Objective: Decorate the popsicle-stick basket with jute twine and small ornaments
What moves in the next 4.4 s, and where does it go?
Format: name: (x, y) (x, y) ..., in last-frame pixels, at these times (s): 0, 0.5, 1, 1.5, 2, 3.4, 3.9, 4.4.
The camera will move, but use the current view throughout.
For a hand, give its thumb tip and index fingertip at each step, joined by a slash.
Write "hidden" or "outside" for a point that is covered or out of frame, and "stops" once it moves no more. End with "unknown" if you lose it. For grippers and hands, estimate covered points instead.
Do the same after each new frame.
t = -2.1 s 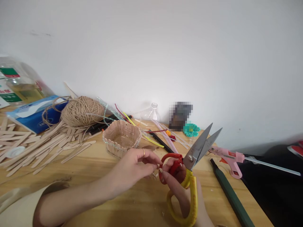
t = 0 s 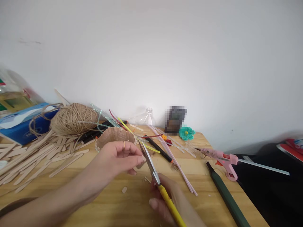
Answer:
small piece of popsicle stick: (145, 160) (144, 158) (144, 157) (144, 155) (144, 153) (143, 154) stops
left hand: (146, 158)/(142, 161) (146, 156)/(141, 160) (146, 156)/(142, 159) (146, 152)/(143, 157) (144, 151)/(143, 154) (145, 153)/(143, 156) stops
right hand: (147, 201)/(153, 195) (147, 200)/(153, 196) (150, 195)/(157, 199) (149, 195)/(158, 199) (152, 195)/(152, 194) (149, 198)/(153, 194) (153, 199)/(149, 193) (156, 201)/(151, 194)

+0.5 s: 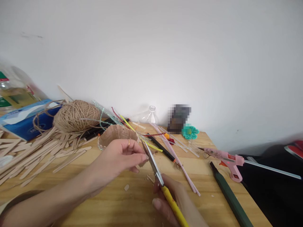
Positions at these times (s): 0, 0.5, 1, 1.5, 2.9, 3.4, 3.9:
left hand: (149, 155)/(144, 160) (150, 156)/(146, 158) (149, 152)/(146, 156) (148, 150)/(147, 153) (148, 152)/(146, 155) stops
right hand: (150, 200)/(156, 196) (153, 196)/(160, 199) (152, 196)/(161, 199) (155, 195)/(154, 193) (153, 198)/(155, 193) (156, 199)/(151, 192) (159, 202)/(153, 193)

